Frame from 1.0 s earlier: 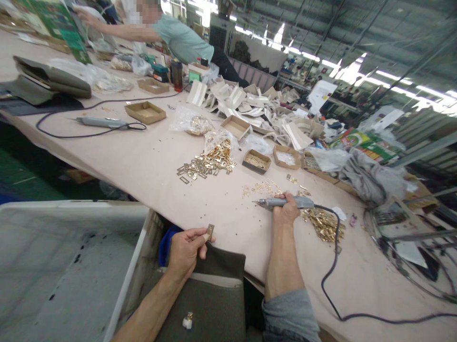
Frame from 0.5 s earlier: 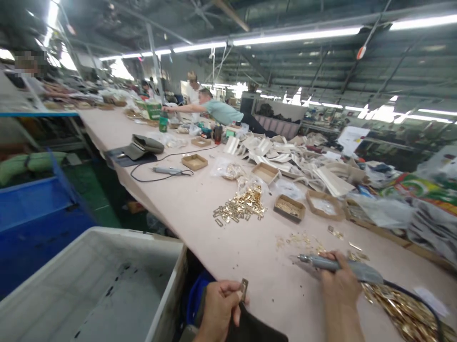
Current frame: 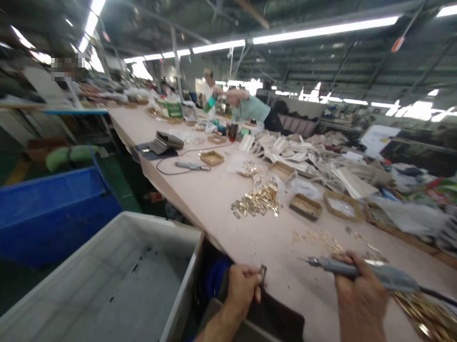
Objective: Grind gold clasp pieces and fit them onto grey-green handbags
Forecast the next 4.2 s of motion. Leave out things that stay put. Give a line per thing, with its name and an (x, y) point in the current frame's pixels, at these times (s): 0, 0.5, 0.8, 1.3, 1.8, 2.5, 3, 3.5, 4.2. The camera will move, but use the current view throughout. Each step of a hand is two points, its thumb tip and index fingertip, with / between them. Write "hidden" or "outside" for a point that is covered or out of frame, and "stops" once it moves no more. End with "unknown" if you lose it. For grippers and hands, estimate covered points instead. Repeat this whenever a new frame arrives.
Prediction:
grey corded electric rotary tool: (363, 273) (317, 269) (304, 265) (298, 263) (285, 261) (346, 258) (360, 246) (352, 250) (348, 249)
rectangular gold clasp piece: (262, 275) (258, 271) (259, 271) (259, 270) (257, 272) (260, 270) (265, 267) (268, 266) (269, 265)
left hand: (263, 278)/(264, 284) (258, 277)/(259, 273) (257, 276)/(259, 273) (258, 276)/(258, 273) (259, 275)/(259, 275) (260, 276)/(264, 277) (265, 271)/(267, 271) (270, 271)/(269, 271) (272, 271)/(268, 272)
right hand: (348, 251)/(365, 256) (300, 248)/(312, 253) (289, 245)/(298, 249) (282, 243)/(293, 247) (264, 244)/(270, 247) (336, 244)/(344, 248) (355, 234)/(362, 239) (347, 237)/(354, 243) (346, 238)/(352, 245)

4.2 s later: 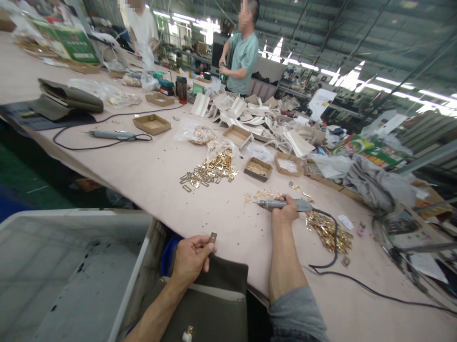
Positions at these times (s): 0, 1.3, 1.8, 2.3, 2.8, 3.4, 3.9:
grey corded electric rotary tool: (286, 204) hidden (291, 210) (252, 249) (231, 253) (204, 249) (295, 265)
rectangular gold clasp piece: (213, 238) (212, 239) (208, 245) (203, 251) (202, 251) (201, 256) (199, 259)
left hand: (214, 244)/(213, 244) (215, 245)/(213, 244) (209, 247)/(214, 246) (199, 262)/(208, 258) (199, 261)/(206, 256) (198, 265)/(204, 265) (199, 268)/(202, 266)

